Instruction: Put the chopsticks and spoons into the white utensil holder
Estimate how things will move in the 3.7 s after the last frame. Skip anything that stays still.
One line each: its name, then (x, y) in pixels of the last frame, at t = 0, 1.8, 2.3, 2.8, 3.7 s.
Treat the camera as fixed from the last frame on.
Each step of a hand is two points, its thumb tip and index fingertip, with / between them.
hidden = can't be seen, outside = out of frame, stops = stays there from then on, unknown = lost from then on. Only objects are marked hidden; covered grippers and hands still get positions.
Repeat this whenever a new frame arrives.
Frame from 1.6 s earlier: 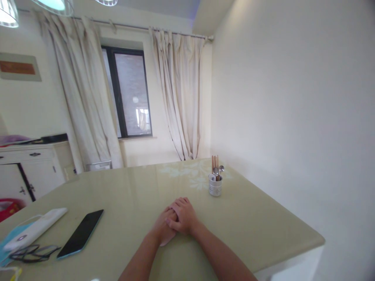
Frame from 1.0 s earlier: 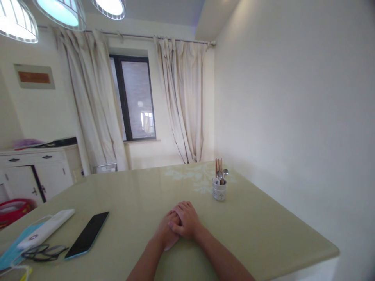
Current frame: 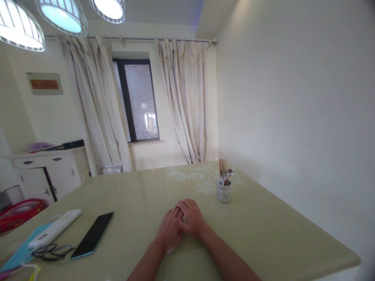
white utensil holder: (224, 191) hidden hidden (183, 222) (183, 222)
bunch of wooden chopsticks: (223, 172) (174, 193) (149, 206) (160, 229) (167, 205)
left hand: (183, 225)/(190, 215) (173, 173)/(177, 181) (159, 179)/(159, 181) (171, 202)/(168, 194) (163, 211)/(167, 202)

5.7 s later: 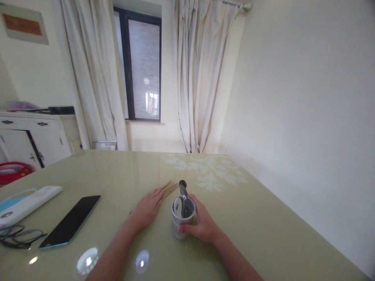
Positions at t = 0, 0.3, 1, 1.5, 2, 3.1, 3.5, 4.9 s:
white utensil holder: (183, 219) (183, 218) (180, 221) (179, 225) stops
large metal spoon: (183, 197) (183, 197) (182, 198) (147, 188) (145, 191) (171, 195) stops
small metal spoon: hidden hidden hidden (179, 198) (189, 201) (188, 200) (193, 204) (152, 190)
left hand: (161, 200)/(165, 191) (161, 200)/(166, 191) (178, 195)/(180, 196) (148, 178)/(147, 181) (145, 186)/(148, 188) (170, 203)/(172, 197) (170, 207)/(175, 196) (148, 192)/(152, 191)
right hand: (177, 232)/(181, 200) (177, 233)/(181, 200) (174, 245)/(178, 197) (191, 219)/(179, 204) (186, 202)/(188, 208) (183, 203)/(184, 202) (194, 194)/(186, 202) (182, 200)/(185, 199)

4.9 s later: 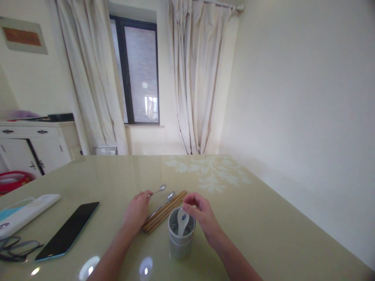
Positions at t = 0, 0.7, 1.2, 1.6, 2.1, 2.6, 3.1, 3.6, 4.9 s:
white utensil holder: (182, 233) (182, 233) (182, 233) (182, 233) (182, 233) (182, 233) (183, 229) (178, 207) (176, 202)
white ceramic spoon: (182, 222) (185, 216) (182, 199) (154, 192) (159, 197) stops
small metal spoon: (152, 194) (159, 201) hidden hidden hidden hidden hidden hidden hidden
left hand: (147, 197)/(152, 195) (153, 201)/(157, 203) (174, 203)/(179, 195) (151, 192)/(153, 192) (155, 196)/(155, 199) (158, 190)/(162, 193) (175, 212)/(184, 201) (180, 208)/(174, 189) (196, 240)/(197, 242)
right hand: (182, 204)/(185, 203) (189, 201)/(189, 202) (190, 193)/(192, 196) (197, 193)/(184, 197) (195, 199)/(179, 201) (203, 190)/(199, 205) (193, 208)/(186, 205) (189, 196)/(187, 198) (168, 258)/(161, 247)

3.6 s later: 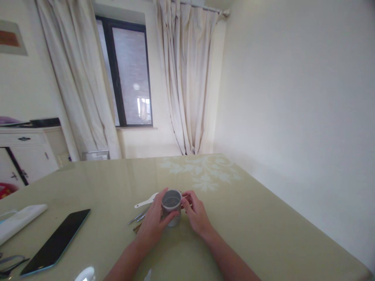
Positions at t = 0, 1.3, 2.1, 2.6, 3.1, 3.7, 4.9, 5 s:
white utensil holder: (172, 208) (170, 204) (181, 214) (184, 233) (185, 236) stops
wooden chopstick: hidden hidden hidden hidden hidden (206, 182) (187, 208) (187, 208)
left hand: (174, 209)/(168, 190) (190, 239)/(191, 240) (183, 226)/(176, 195) (159, 207)/(157, 212) (163, 211)/(161, 217) (162, 202)/(163, 205) (178, 209)/(179, 211) (174, 205)/(177, 208)
right hand: (182, 197)/(181, 199) (164, 259)/(157, 249) (185, 227)/(184, 197) (195, 262)/(178, 228) (192, 195)/(185, 203) (211, 179)/(205, 178) (184, 199)/(183, 202) (189, 193)/(188, 196)

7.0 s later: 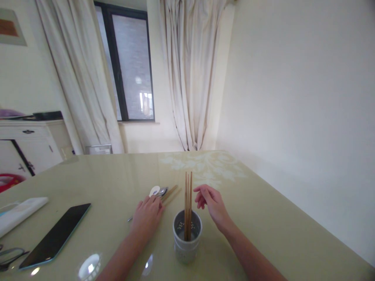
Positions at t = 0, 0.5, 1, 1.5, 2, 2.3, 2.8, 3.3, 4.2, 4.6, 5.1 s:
white ceramic spoon: (154, 193) (154, 193) (154, 193) (154, 193) (154, 193) (154, 193) (154, 193) (152, 194) (190, 195) (222, 187) (185, 229)
wooden chopstick: (165, 204) (180, 203) (226, 179) (184, 206) hidden hidden hidden hidden hidden hidden hidden
wooden chopstick: hidden hidden hidden (168, 205) (215, 182) (213, 190) (196, 202) stops
wooden chopstick: hidden hidden hidden (163, 198) (163, 198) (162, 198) (183, 203) (225, 182) hidden hidden hidden
left hand: (160, 207)/(161, 208) (174, 207)/(175, 213) (155, 205)/(156, 203) (169, 203)/(169, 208) (159, 202)/(162, 201) (155, 205)/(156, 203) (176, 207)/(178, 212) (150, 196)/(149, 194) (175, 206)/(179, 199) (153, 203)/(153, 204) (154, 200)/(156, 203)
right hand: (200, 186)/(194, 193) (185, 196)/(186, 207) (234, 171)/(229, 172) (195, 189)/(191, 199) (220, 174)/(215, 180) (221, 177)/(214, 183) (184, 198)/(188, 209) (231, 172)/(227, 174) (195, 187)/(192, 195) (226, 178)/(221, 182) (195, 207)/(195, 210)

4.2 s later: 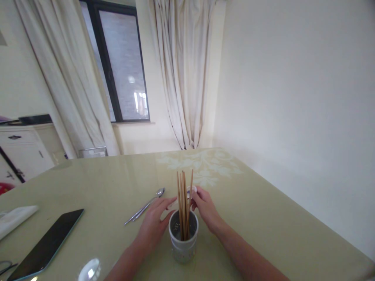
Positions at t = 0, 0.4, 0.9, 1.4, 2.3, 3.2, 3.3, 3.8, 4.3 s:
white ceramic spoon: (186, 194) (216, 186) (180, 230) stops
large metal spoon: (146, 206) (146, 206) (157, 198) (177, 197) (206, 192) (190, 205) (188, 207) (191, 210) (191, 210)
small metal spoon: hidden hidden hidden (150, 205) (150, 205) (150, 205) (150, 205) (154, 201) (157, 199)
left hand: (171, 207)/(176, 199) (150, 204)/(150, 205) (151, 201)/(153, 205) (170, 205)/(172, 207) (173, 204)/(180, 206) (175, 205)/(182, 208) (174, 205)/(181, 208) (155, 196)/(156, 198) (154, 200)/(154, 206)
right hand: (191, 186)/(188, 194) (221, 175)/(216, 180) (191, 206)/(191, 210) (184, 194)/(184, 202) (219, 174)/(214, 176) (197, 191)/(194, 190) (198, 190)/(194, 189) (206, 182)/(203, 183) (200, 183)/(194, 187)

